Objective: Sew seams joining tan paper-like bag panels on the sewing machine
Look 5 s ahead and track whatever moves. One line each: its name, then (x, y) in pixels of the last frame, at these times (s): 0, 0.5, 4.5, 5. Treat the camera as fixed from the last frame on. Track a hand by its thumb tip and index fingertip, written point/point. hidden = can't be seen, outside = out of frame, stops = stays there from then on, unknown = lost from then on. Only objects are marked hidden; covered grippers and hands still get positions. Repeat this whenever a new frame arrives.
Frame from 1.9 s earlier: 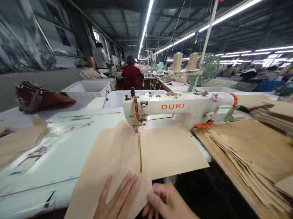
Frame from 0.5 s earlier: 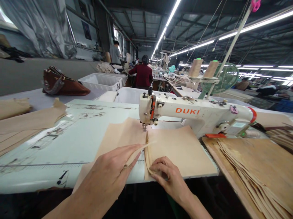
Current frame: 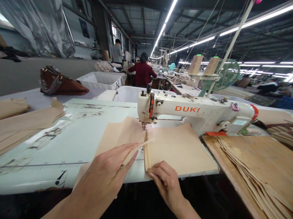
tan bag panel with zipper: (149, 151) (147, 152) (141, 137) (141, 139)
left hand: (136, 154)/(145, 146) (134, 160)/(145, 151) unknown
right hand: (151, 175)/(147, 173) (151, 178)/(147, 176) (148, 130)/(146, 126) (148, 126)/(146, 123)

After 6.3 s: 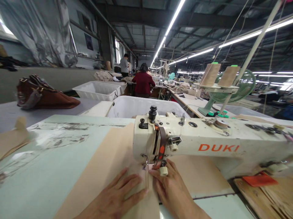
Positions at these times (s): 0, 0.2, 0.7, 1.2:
tan bag panel with zipper: (135, 170) (136, 167) (133, 165) (130, 157)
left hand: outside/(148, 193) outside/(149, 185) (135, 213)/(146, 182) (135, 205)/(147, 174)

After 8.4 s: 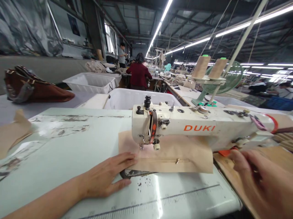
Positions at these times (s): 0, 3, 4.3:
tan bag panel with zipper: (166, 156) (163, 148) (163, 143)
left hand: (127, 183)/(137, 162) (136, 176)/(142, 157) (137, 172)/(144, 152)

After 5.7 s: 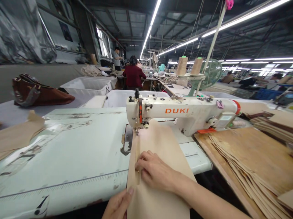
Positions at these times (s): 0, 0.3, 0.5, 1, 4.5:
tan bag panel with zipper: (158, 157) (159, 161) (159, 166) (160, 166) (153, 139)
right hand: (145, 171)/(137, 173) (147, 176)/(139, 179) outside/(137, 182) (151, 207)/(137, 186) (140, 156)/(137, 153)

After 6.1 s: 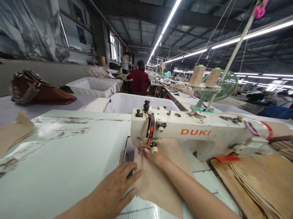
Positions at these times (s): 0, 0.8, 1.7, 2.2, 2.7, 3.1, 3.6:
tan bag panel with zipper: (158, 176) (166, 153) (165, 152) (165, 152) (154, 179) (155, 188) (172, 168)
left hand: (134, 189)/(145, 173) (134, 177)/(145, 161) (137, 174)/(146, 155) (137, 174)/(145, 157) (130, 166)/(139, 157) (135, 178)/(141, 160) (133, 180)/(142, 161)

